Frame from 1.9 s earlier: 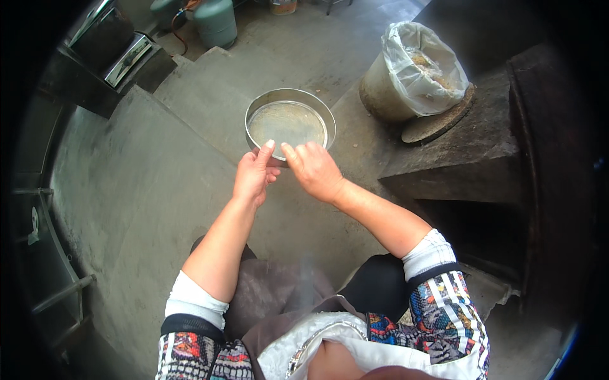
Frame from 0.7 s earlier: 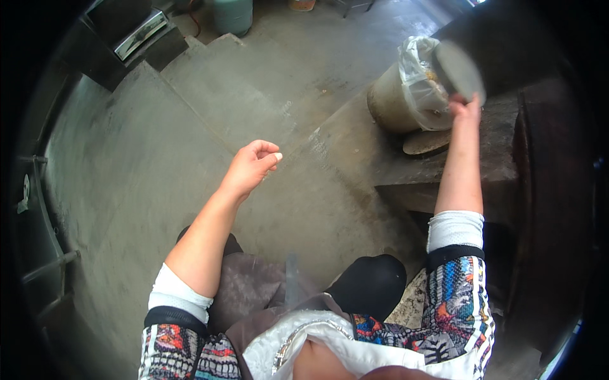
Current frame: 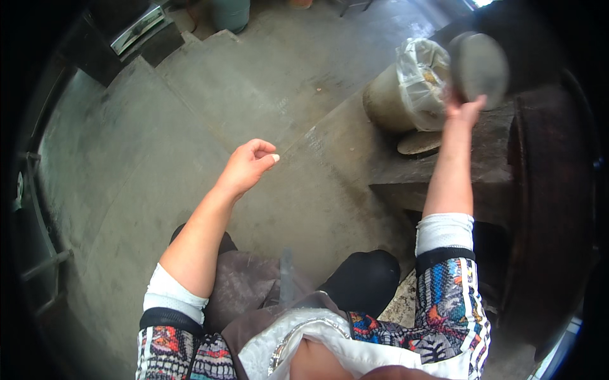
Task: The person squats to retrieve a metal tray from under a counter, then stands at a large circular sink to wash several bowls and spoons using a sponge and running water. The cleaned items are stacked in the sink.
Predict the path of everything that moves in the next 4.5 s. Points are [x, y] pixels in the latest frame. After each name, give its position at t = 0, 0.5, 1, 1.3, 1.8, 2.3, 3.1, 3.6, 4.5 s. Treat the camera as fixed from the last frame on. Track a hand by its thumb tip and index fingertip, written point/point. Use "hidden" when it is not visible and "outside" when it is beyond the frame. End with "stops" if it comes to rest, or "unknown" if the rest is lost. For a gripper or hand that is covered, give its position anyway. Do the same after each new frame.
round metal sieve: [479, 68] [466, 67] [409, 97] [389, 143] [373, 222] [451, 227] hidden hidden hidden
left hand: [277, 158]/[274, 152] [274, 159]/[272, 152] [275, 158]/[271, 152] [279, 159]/[275, 152] [269, 158]/[267, 152] [263, 159]/[260, 151] [275, 150]/[270, 142] [287, 146]/[282, 137] [298, 202]/[300, 190]
right hand: [466, 98]/[452, 94] [474, 96]/[456, 90] [435, 120]/[424, 123] [408, 174]/[412, 166] [387, 256]/[392, 249] [451, 239]/[454, 239] [489, 199]/[488, 198] [482, 202]/[476, 194] [394, 161]/[386, 158]

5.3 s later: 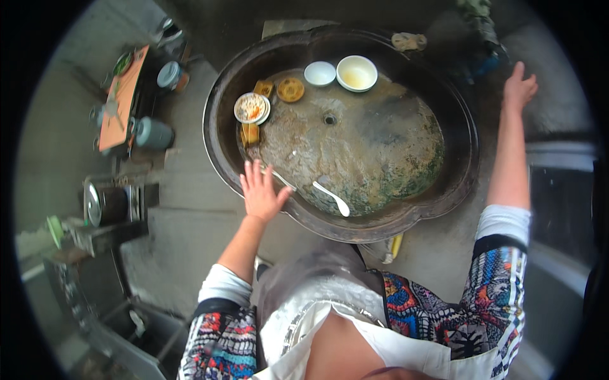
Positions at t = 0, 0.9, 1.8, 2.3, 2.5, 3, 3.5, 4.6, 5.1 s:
metal faucet lever: [514, 52] [514, 52] [514, 52] [514, 52] [514, 52] [505, 51] [477, 40] stops
round amber saucer: [290, 89] [290, 89] [290, 98] [406, 110] [409, 107] [397, 107] stops
white patterned saucer: [250, 107] [250, 107] [250, 107] [250, 107] [250, 107] [250, 107] [250, 107] [234, 131] [365, 117]
left hand: [288, 188]/[266, 166] [286, 192]/[262, 182] [290, 196]/[262, 184] [284, 198]/[259, 186] [282, 200]/[258, 187] [284, 198]/[258, 186] [282, 198]/[257, 187] [274, 205]/[254, 195] [272, 209]/[251, 197]
right hand: [517, 61]/[533, 75] [453, 70]/[458, 76] [298, 102]/[302, 103] [414, 126]/[415, 129] [422, 123]/[423, 126] [518, 54]/[515, 48] [263, 124]/[272, 121] [241, 136]/[242, 135] [374, 128]/[375, 124]

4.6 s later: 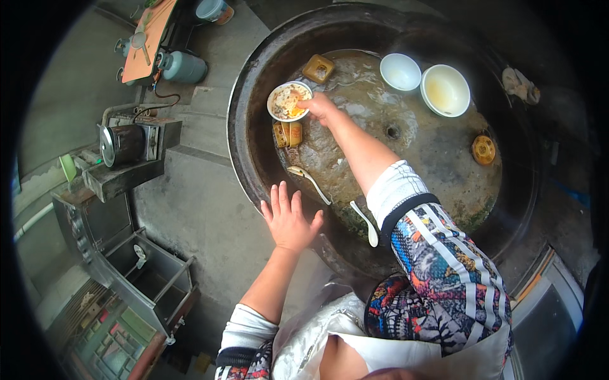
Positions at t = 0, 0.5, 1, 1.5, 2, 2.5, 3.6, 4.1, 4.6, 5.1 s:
white patterned saucer: [288, 101] [451, 148] [481, 140] [451, 137] stops
square amber dish: [318, 68] [318, 68] [318, 68] [318, 68] [308, 74] [298, 79] [491, 138] stops
square amber dish: [288, 133] [288, 133] [288, 133] [280, 134] [310, 65] [295, 91] [485, 140] [488, 132] stops
left hand: [317, 213]/[296, 194] [313, 215]/[293, 194] [315, 215]/[294, 194] [316, 215]/[296, 194] [314, 214]/[296, 194] [311, 214]/[295, 196] [304, 210]/[286, 189] [309, 209]/[289, 187] [311, 204]/[291, 184] [325, 218]/[315, 202]
right hand: [295, 103]/[296, 100] [452, 156]/[453, 149] [490, 153]/[493, 161] [285, 128]/[296, 118] [321, 62]/[336, 51] [307, 85]/[310, 68] [488, 140]/[500, 148] unknown

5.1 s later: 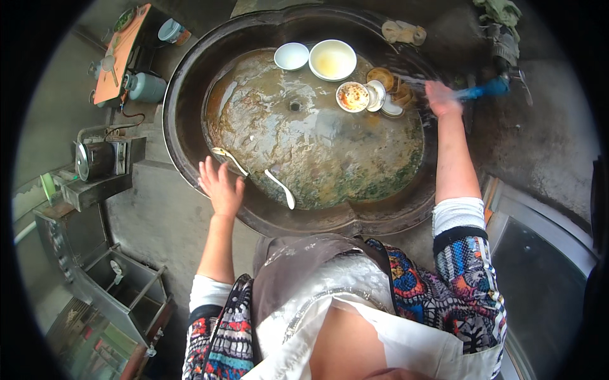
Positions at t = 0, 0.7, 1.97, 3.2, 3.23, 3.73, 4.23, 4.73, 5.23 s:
white patterned saucer: [352, 96] [352, 96] [352, 96] [352, 96] [352, 96] [346, 108] [398, 96] [411, 94] [435, 98]
white patterned saucer: [375, 95] [375, 95] [421, 102] [428, 102] [429, 101] [317, 130] [299, 159] [313, 161] [324, 156]
left hand: [239, 180]/[226, 164] [278, 164]/[280, 145] [316, 154]/[319, 137] [395, 118]/[381, 109] [394, 119]/[380, 108] [309, 129]/[310, 126] [288, 156]/[291, 151] [300, 159]/[306, 147] [311, 155]/[320, 142]
right hand: [441, 81]/[434, 78] [430, 96]/[427, 94] [422, 113]/[423, 111] [439, 113]/[443, 107] [437, 112]/[440, 105] [362, 108]/[365, 105] [401, 110]/[401, 109] [421, 106]/[422, 101] [447, 108]/[449, 105]

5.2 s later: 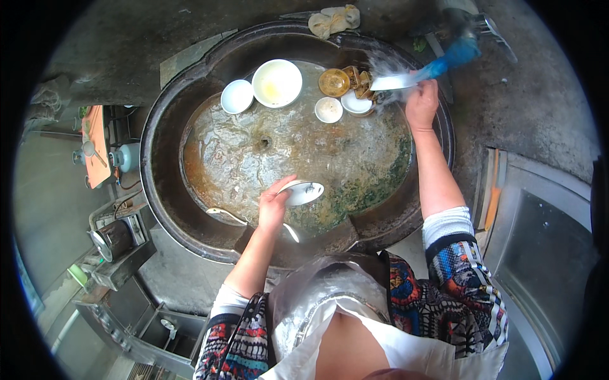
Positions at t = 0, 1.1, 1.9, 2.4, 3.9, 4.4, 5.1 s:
round amber saucer: hidden hidden [360, 112] [360, 112] [354, 110] [375, 112] [371, 96]
round amber saucer: [334, 83] [330, 86] [379, 91] [383, 92] [303, 204] [300, 205] [293, 206]
white patterned saucer: [395, 82] [284, 231] [275, 226] [276, 219] hidden hidden hidden
left hand: [290, 194]/[294, 177] [273, 231]/[271, 218] [264, 227]/[260, 215] [266, 221]/[262, 209] [294, 196]/[292, 191] [291, 197]/[289, 192] [284, 200]/[283, 194]
right hand: [414, 85]/[416, 81] [340, 73]/[343, 71] [382, 99]/[384, 97] [395, 87]/[397, 82] [361, 104]/[364, 106] [386, 103]/[393, 101] [378, 102]/[377, 102]

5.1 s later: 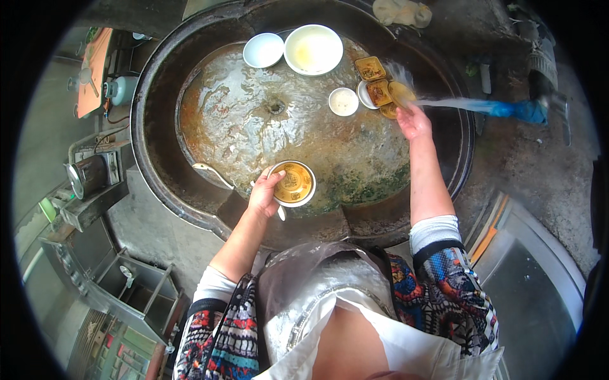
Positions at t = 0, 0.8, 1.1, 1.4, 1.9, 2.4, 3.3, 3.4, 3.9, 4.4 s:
round amber saucer: [402, 95] [411, 93] [395, 106] [353, 149] hidden hidden hidden hidden [338, 140] [361, 139]
round amber saucer: [291, 182] [298, 183] [314, 171] [333, 156] [313, 156] [314, 152] [318, 149] [320, 147] [321, 151] [323, 155]
round amber saucer: [389, 110] [389, 110] [389, 110] [389, 110] [406, 110] [399, 98] [351, 142] [330, 153] [327, 162] hidden
left hand: [283, 173]/[283, 166] [291, 174]/[290, 165] [306, 162]/[305, 151] [325, 147]/[324, 136] [306, 147]/[305, 133] [306, 146]/[305, 127] [308, 138]/[312, 129] [306, 136]/[316, 130] [322, 157]/[325, 136] [312, 142]/[317, 133]
right hand: [406, 103]/[404, 103] [418, 93]/[420, 89] [404, 102]/[406, 100] [374, 125]/[371, 124] [412, 111]/[419, 108] [406, 107]/[408, 101] [363, 136]/[367, 128] [344, 146]/[348, 138] [354, 138]/[343, 135] [372, 130]/[369, 123]

